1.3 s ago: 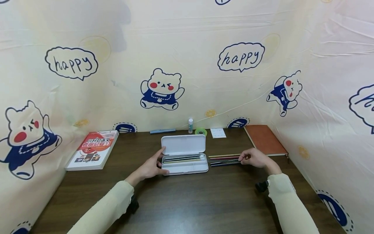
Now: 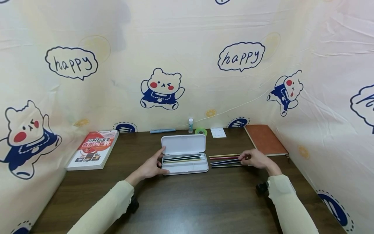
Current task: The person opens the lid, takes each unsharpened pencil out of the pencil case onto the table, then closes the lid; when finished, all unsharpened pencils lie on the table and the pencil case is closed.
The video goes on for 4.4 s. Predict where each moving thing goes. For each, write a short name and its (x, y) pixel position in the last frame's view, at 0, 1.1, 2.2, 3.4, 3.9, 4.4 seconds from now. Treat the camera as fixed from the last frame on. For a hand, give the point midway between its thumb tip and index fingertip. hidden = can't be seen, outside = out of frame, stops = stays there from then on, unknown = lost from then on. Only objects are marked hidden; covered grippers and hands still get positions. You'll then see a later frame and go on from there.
dark green pencil: (182, 159) (182, 159) (183, 162) (197, 158) (215, 159) (227, 164)
right hand: (234, 161) (202, 155) (193, 162) (208, 158) (224, 159) (236, 163)

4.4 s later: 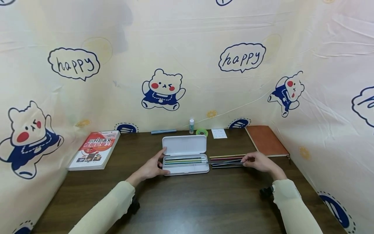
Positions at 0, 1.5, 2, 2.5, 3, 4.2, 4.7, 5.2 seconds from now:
teal pencil: hidden (184, 162) (184, 162) (184, 162) (184, 162) (185, 162) (199, 159) (217, 160)
right hand: (237, 164) (236, 163) (218, 157) (203, 156) (196, 161) (196, 162) (210, 159) (226, 161)

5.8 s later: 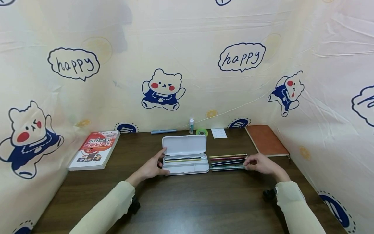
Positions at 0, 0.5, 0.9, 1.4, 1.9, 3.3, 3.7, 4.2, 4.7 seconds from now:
right hand: (239, 168) (242, 171) (242, 172) (234, 163) (216, 157) (195, 164) (195, 163) (195, 162) (200, 160)

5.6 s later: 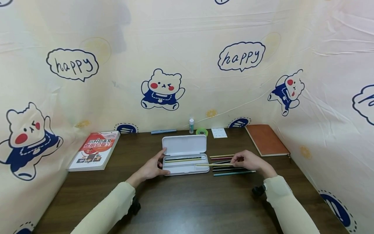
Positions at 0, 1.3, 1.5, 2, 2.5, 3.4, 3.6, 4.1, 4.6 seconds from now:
pale yellow-green pencil: (214, 164) (234, 173) stops
right hand: (227, 165) (243, 172) (243, 172) (235, 167) (219, 158) (197, 158) (196, 159) (195, 163) (195, 163)

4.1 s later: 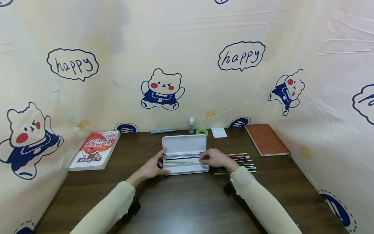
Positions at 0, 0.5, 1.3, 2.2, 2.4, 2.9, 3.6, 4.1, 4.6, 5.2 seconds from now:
yellow pencil: (184, 162) (184, 164) (186, 163) (206, 162) (213, 165) (229, 171) (235, 175) (234, 176) stops
right hand: (195, 162) (194, 163) (196, 162) (217, 161) (224, 164) (239, 170) (244, 174) (243, 173) (230, 162) (210, 157)

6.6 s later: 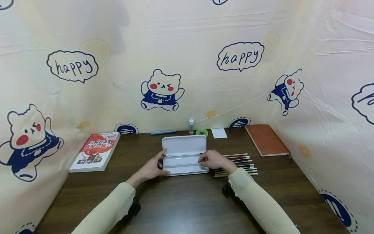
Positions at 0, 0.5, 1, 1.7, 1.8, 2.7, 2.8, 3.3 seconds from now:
gray and black pencil: (183, 164) (183, 164) (184, 163) (200, 160) (203, 161) (230, 173) (232, 174) (235, 177)
right hand: (193, 164) (194, 164) (195, 163) (210, 160) (213, 160) (241, 172) (242, 173) (246, 176)

